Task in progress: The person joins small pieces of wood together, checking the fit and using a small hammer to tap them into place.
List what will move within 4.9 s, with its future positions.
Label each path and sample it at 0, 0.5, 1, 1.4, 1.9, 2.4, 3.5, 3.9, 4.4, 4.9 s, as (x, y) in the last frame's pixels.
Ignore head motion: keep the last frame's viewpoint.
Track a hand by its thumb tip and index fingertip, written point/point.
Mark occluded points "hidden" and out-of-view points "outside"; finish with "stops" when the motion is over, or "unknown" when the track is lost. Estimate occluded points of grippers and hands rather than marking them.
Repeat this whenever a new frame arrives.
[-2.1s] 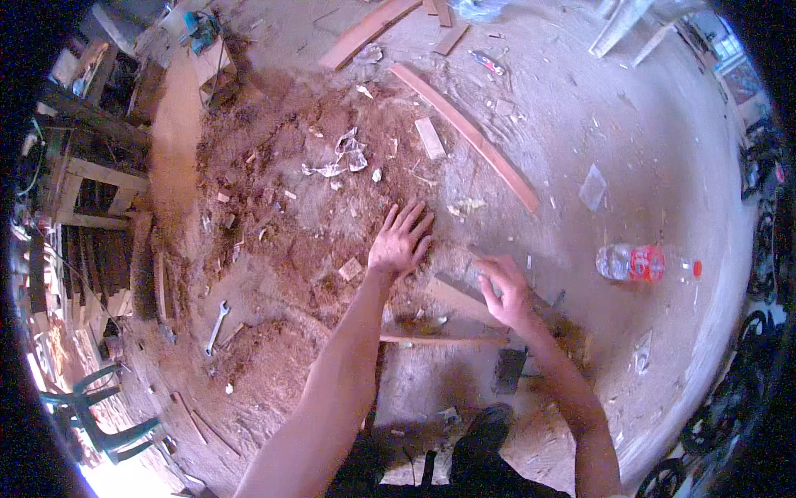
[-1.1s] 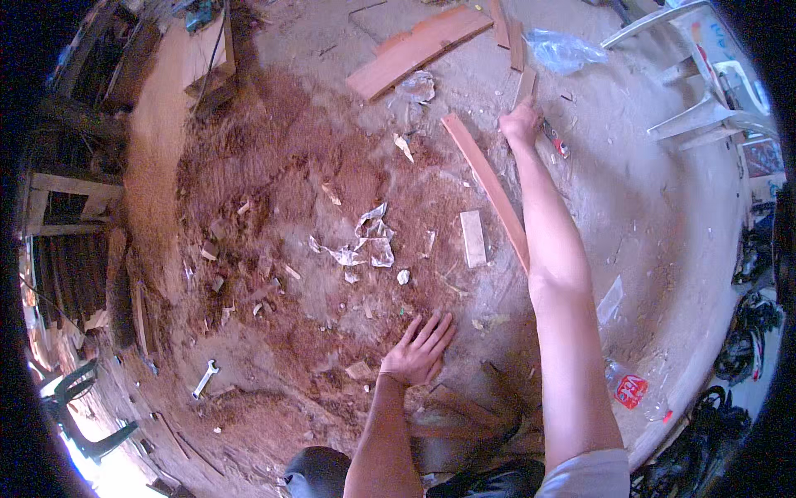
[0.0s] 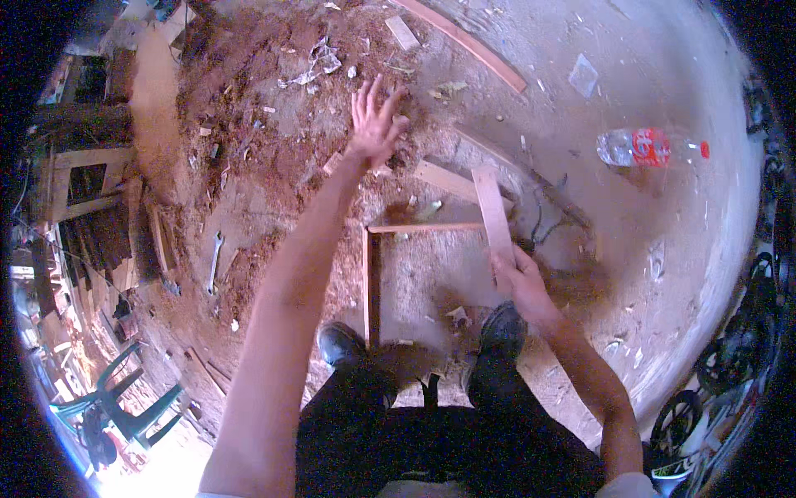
short pale wooden slat: (493, 218) (486, 266) (517, 248) (553, 268) (556, 272) (598, 275) (483, 265) (473, 270) (450, 263) (485, 265)
reddish wooden slat with nail holes: (429, 227) (429, 227) (429, 227) (429, 227) (438, 225) (434, 230) (443, 228) stops
hatchet with wooden handle: (548, 278) (548, 278) (548, 278) (548, 278) (542, 269) (586, 281) (587, 319) stops
left hand: (405, 120)/(401, 88) (396, 200)/(395, 191) (468, 306)/(458, 302) (433, 296)/(435, 287) (365, 224)/(367, 217) (350, 237)/(353, 229) (392, 230)/(398, 219) (410, 242)/(419, 229) (407, 244)/(417, 218) (446, 303)/(449, 281)
right hand: (494, 261)/(489, 253) (469, 297)/(469, 291) (494, 276)/(490, 271) (557, 285)/(562, 265) (575, 280)/(573, 262) (607, 281)/(610, 272) (473, 284)/(467, 275) (463, 296)/(464, 269) (470, 290)/(470, 265) (509, 262)/(505, 242)

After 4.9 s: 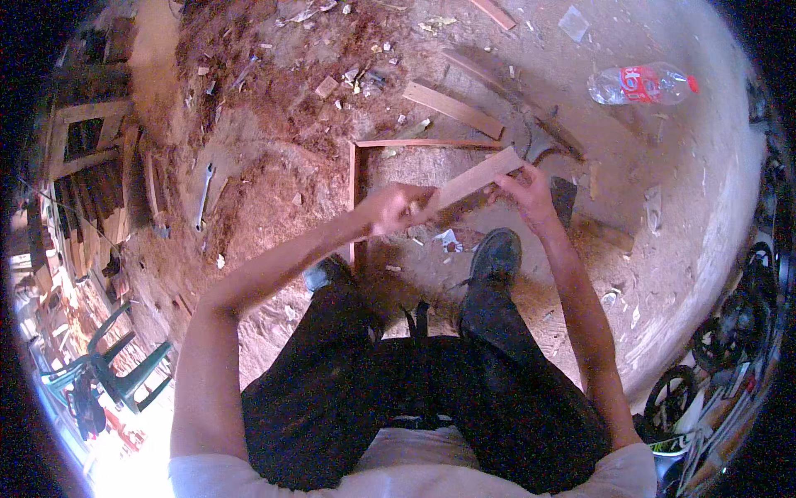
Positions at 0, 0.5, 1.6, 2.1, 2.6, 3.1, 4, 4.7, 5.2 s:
short pale wooden slat: (473, 181) (489, 208) (489, 199) (498, 205) (495, 191) (528, 96) outside hidden hidden
left hand: (432, 219)/(436, 198) (470, 216)/(467, 209) (404, 140)/(414, 120) (358, 153)/(359, 131) (362, 145)/(358, 129) (398, 70)/(400, 52) (431, 60)/(424, 37) (429, 51)/(419, 31) (424, 48)/(414, 22)
right hand: (497, 179)/(493, 162) (492, 181)/(491, 179) (483, 183)/(496, 156) (484, 189)/(491, 156) (499, 189)/(507, 162) (546, 79)/(551, 72) outside (513, 19)/(511, 14) (483, 128)/(469, 119)

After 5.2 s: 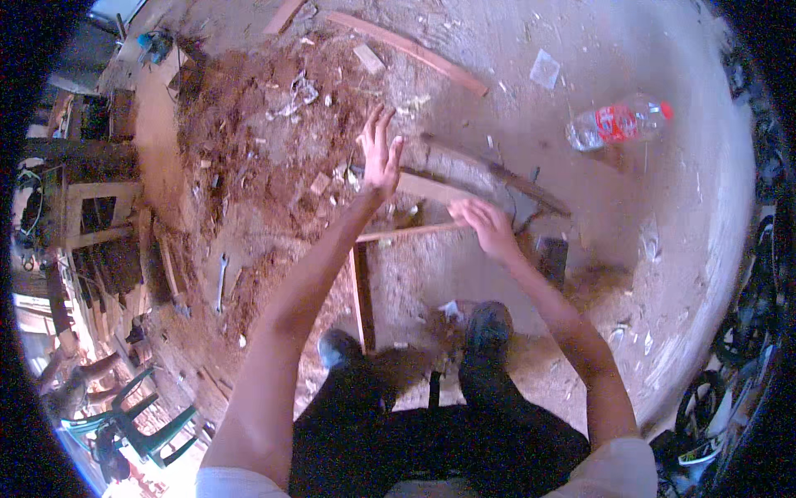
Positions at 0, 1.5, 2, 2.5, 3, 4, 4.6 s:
reddish wooden frame slat: (363, 296) (353, 295) (338, 262) (353, 269) (349, 277) (315, 281) (319, 274)
reddish wooden slat with nail holes: (413, 230) (400, 227) (436, 210) (472, 198) (440, 231) (429, 240) (463, 214)
left hand: (399, 137)/(387, 110) (358, 259)/(350, 241) (336, 219)/(321, 191) (342, 214)/(342, 195) (344, 217)/(341, 192) (375, 248)/(378, 232) (375, 253)/(382, 229)
right hand: (465, 209)/(452, 200) (424, 227)/(425, 217) (467, 221)/(447, 195) (454, 201)/(457, 168) (440, 196)/(423, 193) (434, 239)/(439, 223) (461, 193)/(456, 189)

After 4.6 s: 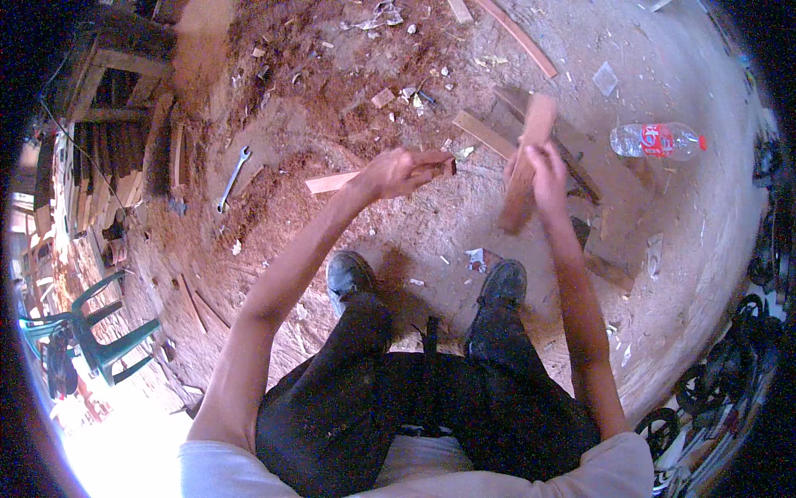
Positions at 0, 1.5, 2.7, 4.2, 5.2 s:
reddish wooden frame slat: (373, 177) (409, 208) (408, 214) (460, 133) (454, 141)
reddish wooden slat with nail holes: (527, 163) (539, 168) (536, 168) (549, 143) (555, 140)
left hand: (431, 176)/(442, 157) (457, 192)/(465, 189) (460, 187)/(467, 179) (467, 147)/(463, 107) (472, 146)/(467, 115)
right hand: (527, 147)/(520, 143) (572, 142)/(565, 154) (565, 141)/(557, 152) (599, 134)/(588, 131) (588, 126)/(581, 126)

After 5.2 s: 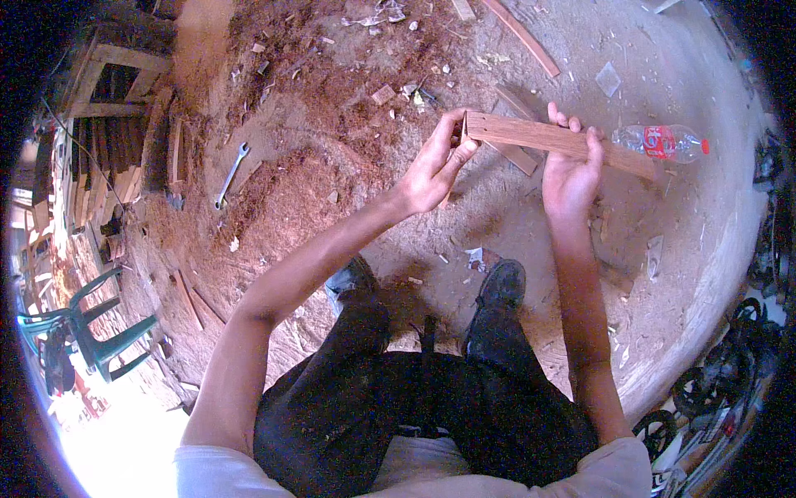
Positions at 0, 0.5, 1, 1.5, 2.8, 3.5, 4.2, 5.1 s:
reddish wooden frame slat: (458, 139) (448, 182) (458, 190) (456, 194) (412, 217) (407, 223) (401, 191) (395, 200)
reddish wooden slat with nail holes: (560, 141) (555, 141) (562, 129) (549, 135) (473, 154) (460, 133) (434, 85) (448, 114)
light brown wooden slat: (512, 154) (512, 154) (512, 154) (512, 154) (512, 154) (498, 144) (512, 142) (525, 139)
left hand: (476, 145)/(471, 113) (474, 136)/(470, 109) (483, 117)/(482, 118) (482, 124)/(480, 115) (413, 146)/(420, 152) (386, 143)/(398, 153) (360, 113)/(376, 121) (372, 124)/(384, 130)
right hand: (593, 128)/(586, 127) (585, 129)/(581, 126) (585, 112)/(572, 119) (570, 119)/(557, 127) (532, 152)/(505, 151) (524, 172)/(532, 151) (556, 158)/(551, 153) (549, 117)/(546, 108)

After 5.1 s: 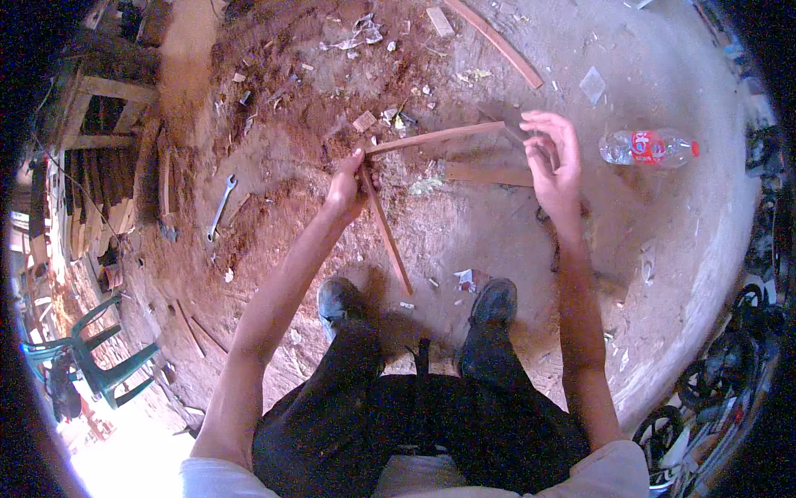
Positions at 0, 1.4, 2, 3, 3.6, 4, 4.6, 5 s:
reddish wooden frame slat: (386, 228) (363, 239) (376, 245) (391, 279) (360, 264) stops
reddish wooden slat with nail holes: (435, 136) (442, 184) (456, 179) (445, 188) (439, 188) (447, 184) stops
left hand: (360, 151)/(372, 156) (380, 167)/(385, 172) (376, 175)/(380, 180) (406, 185)/(399, 183) (237, 345)/(231, 347) (236, 351)/(230, 352) (237, 355)/(232, 354) (235, 347)/(231, 354)
right hand: (535, 139)/(532, 131) outside/(505, 411) (425, 481)/(486, 404) (436, 198)/(416, 178) (462, 196)/(440, 179) (466, 193)/(443, 173) stops

